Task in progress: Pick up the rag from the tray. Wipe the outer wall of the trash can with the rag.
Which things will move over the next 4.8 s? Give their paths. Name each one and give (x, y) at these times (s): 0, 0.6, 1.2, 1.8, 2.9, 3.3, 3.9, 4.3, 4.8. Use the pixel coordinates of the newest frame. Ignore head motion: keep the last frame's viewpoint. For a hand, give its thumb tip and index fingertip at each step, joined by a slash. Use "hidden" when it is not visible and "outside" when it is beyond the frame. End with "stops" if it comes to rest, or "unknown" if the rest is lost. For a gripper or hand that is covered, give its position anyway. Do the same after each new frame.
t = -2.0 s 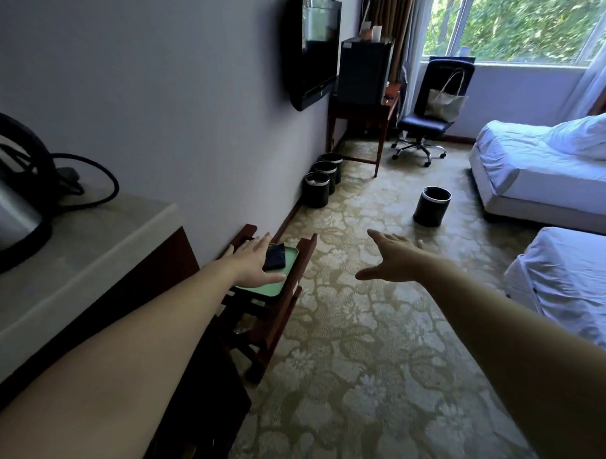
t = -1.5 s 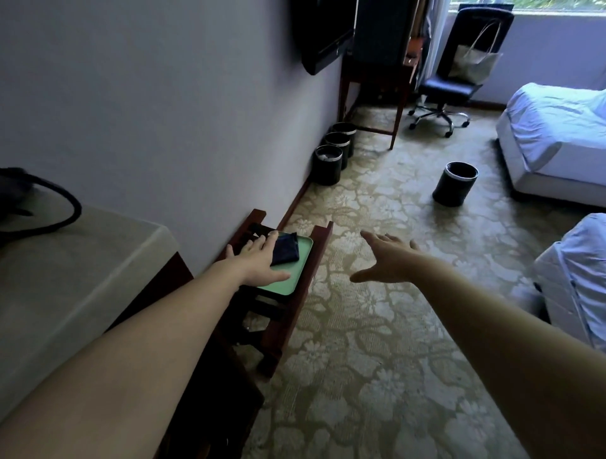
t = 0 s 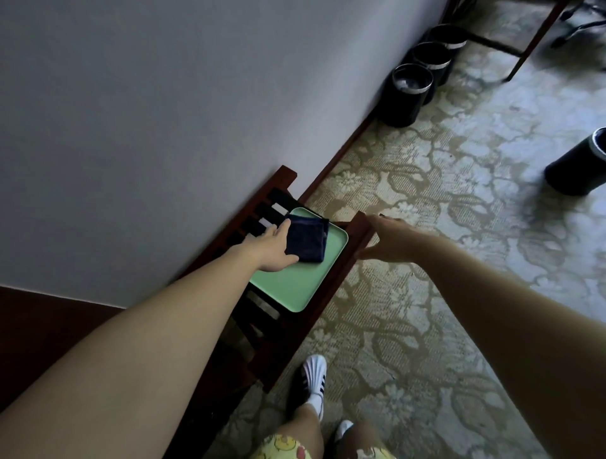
dark blue rag: (306, 238) (306, 238) (303, 238) (311, 241) (589, 214) outside outside outside outside
left hand: (298, 256)/(284, 217) (292, 253)/(282, 238) (288, 245)/(279, 247) (302, 227)/(305, 229) (572, 184)/(567, 179) outside outside outside outside
right hand: (352, 255)/(361, 229) (327, 257)/(333, 242) (313, 250)/(325, 247) (328, 248)/(329, 251) outside outside outside outside outside

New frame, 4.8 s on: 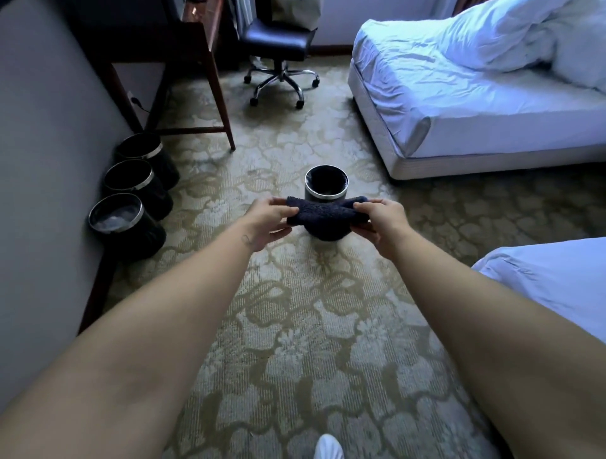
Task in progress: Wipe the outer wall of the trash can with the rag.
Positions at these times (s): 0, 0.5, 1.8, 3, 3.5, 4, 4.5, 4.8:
dark blue rag: (327, 217) (314, 169) (330, 139) (344, 198) (338, 196) (335, 189) (333, 177) (340, 175)
black trash can with silver rim: (327, 194) (327, 194) (327, 194) (326, 196) (323, 207) stops
left hand: (296, 212)/(293, 205) (292, 162)/(290, 159) (314, 136)/(312, 132) (319, 197)/(313, 197) (319, 179)/(316, 183) (319, 176)/(318, 180) (324, 177)/(326, 181) (320, 175)/(315, 182)
right hand: (353, 207)/(361, 204) (336, 161)/(338, 159) (346, 133)/(346, 131) (353, 193)/(353, 195) (345, 187)/(346, 189) (328, 192)/(344, 185) (324, 179)/(332, 169) (341, 176)/(344, 171)

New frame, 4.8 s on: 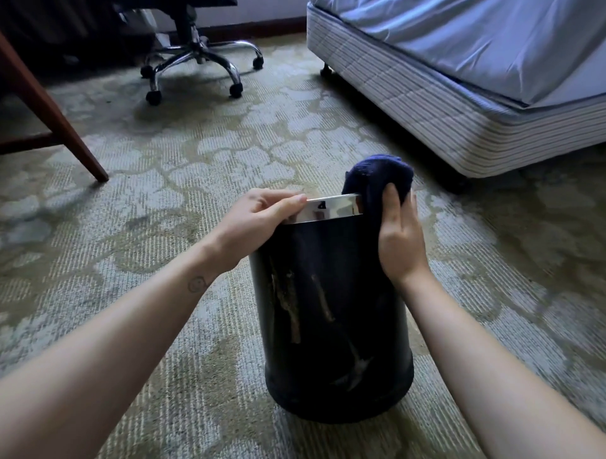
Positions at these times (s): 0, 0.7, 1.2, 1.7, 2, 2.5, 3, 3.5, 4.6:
dark blue rag: (378, 182) (364, 277) (367, 303) (388, 269) (338, 192) (389, 273) (374, 226) (371, 207) (365, 244)
black trash can with silver rim: (333, 303) (293, 312) (289, 322) (323, 307) (329, 311) (332, 306) (331, 305) (342, 302) (314, 280)
left hand: (306, 196)/(289, 227) (253, 221)/(260, 219) (278, 236)/(248, 256) (294, 227)/(295, 232) (313, 221)/(303, 234) (311, 221)/(292, 238) (319, 219)/(297, 240) (355, 198)/(341, 218) (270, 229)/(271, 221)
right hand: (389, 183)/(387, 166) (370, 271)/(359, 268) (366, 284)/(353, 300) (386, 252)/(369, 261) (335, 184)/(333, 162) (388, 255)/(371, 266) (379, 231)/(368, 223) (378, 205)/(367, 187) (356, 250)/(358, 222)

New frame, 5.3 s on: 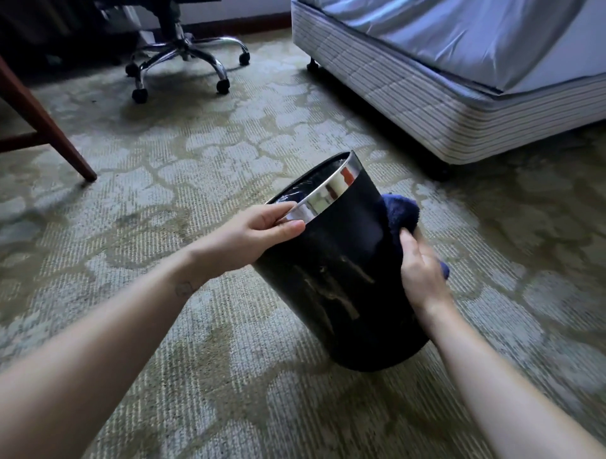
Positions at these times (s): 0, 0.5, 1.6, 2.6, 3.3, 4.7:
dark blue rag: (401, 225) (398, 213) (421, 234) (372, 181) (373, 185) (411, 237)
black trash can with silver rim: (346, 263) (352, 248) (355, 238) (346, 246) (342, 232) (339, 233)
left hand: (309, 220)/(305, 237) (321, 194)/(307, 213) (348, 184)/(336, 196) (335, 191)/(352, 180) (356, 213)/(358, 195) (337, 204)/(303, 224)
right hand: (401, 227)/(395, 213) (393, 219)/(399, 197) (416, 238)/(418, 213) (350, 191)/(345, 152) (363, 194)/(359, 156) (401, 226)/(395, 208)

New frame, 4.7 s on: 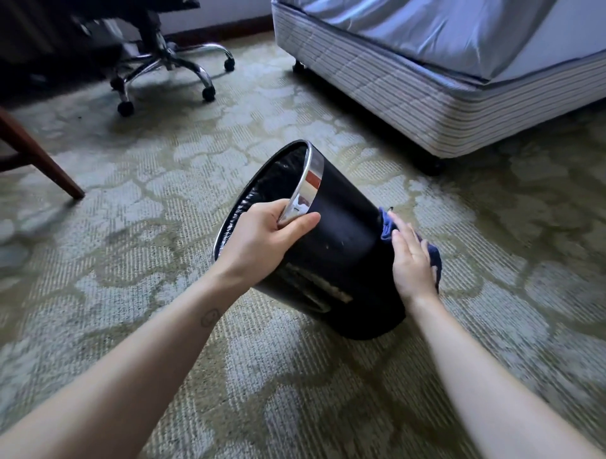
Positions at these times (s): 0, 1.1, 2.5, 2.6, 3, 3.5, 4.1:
dark blue rag: (402, 238) (425, 251) (403, 234) (405, 241) (393, 232) (334, 183) (390, 231)
black trash can with silver rim: (324, 241) (353, 235) (318, 219) (318, 229) (317, 234) (320, 238) (327, 228)
left hand: (319, 212)/(286, 234) (328, 242)/(309, 256) (278, 215)/(295, 226) (285, 199)/(296, 223) (261, 215)/(271, 221) (285, 207)/(297, 225) (295, 198)/(312, 217)
right hand: (391, 228)/(385, 209) (423, 240)/(421, 220) (389, 239)/(398, 214) (392, 243)/(399, 217) (385, 229)/(383, 205) (308, 183)/(320, 139) (368, 219)/(382, 188)

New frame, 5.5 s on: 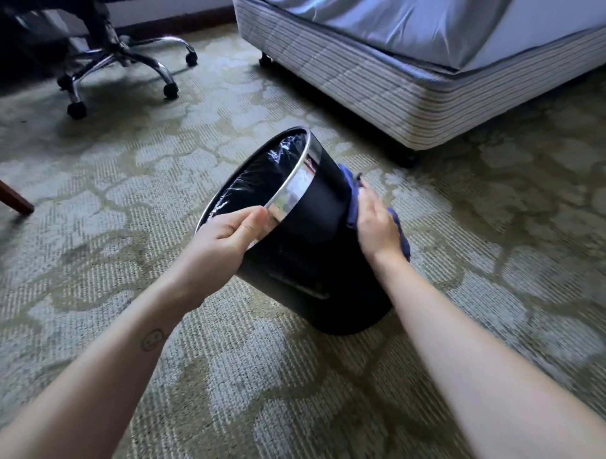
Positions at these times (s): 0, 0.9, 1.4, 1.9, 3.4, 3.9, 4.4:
dark blue rag: (365, 206) (344, 215) (317, 220) (354, 210) (343, 213) (365, 292) (358, 223)
black trash can with silver rim: (308, 235) (299, 268) (299, 254) (300, 256) (278, 256) (285, 252) (280, 253)
left hand: (266, 208)/(284, 231) (265, 193)/(279, 219) (253, 198)/(273, 228) (277, 201)/(295, 237) (193, 223)/(220, 247) (216, 197)/(222, 243) (218, 217)/(194, 265)
right hand: (362, 190)/(358, 176) (332, 212)/(331, 177) (262, 261)/(282, 203) (353, 191)/(348, 171) (341, 201)/(331, 205) (349, 326)/(362, 283) (360, 208)/(349, 196)

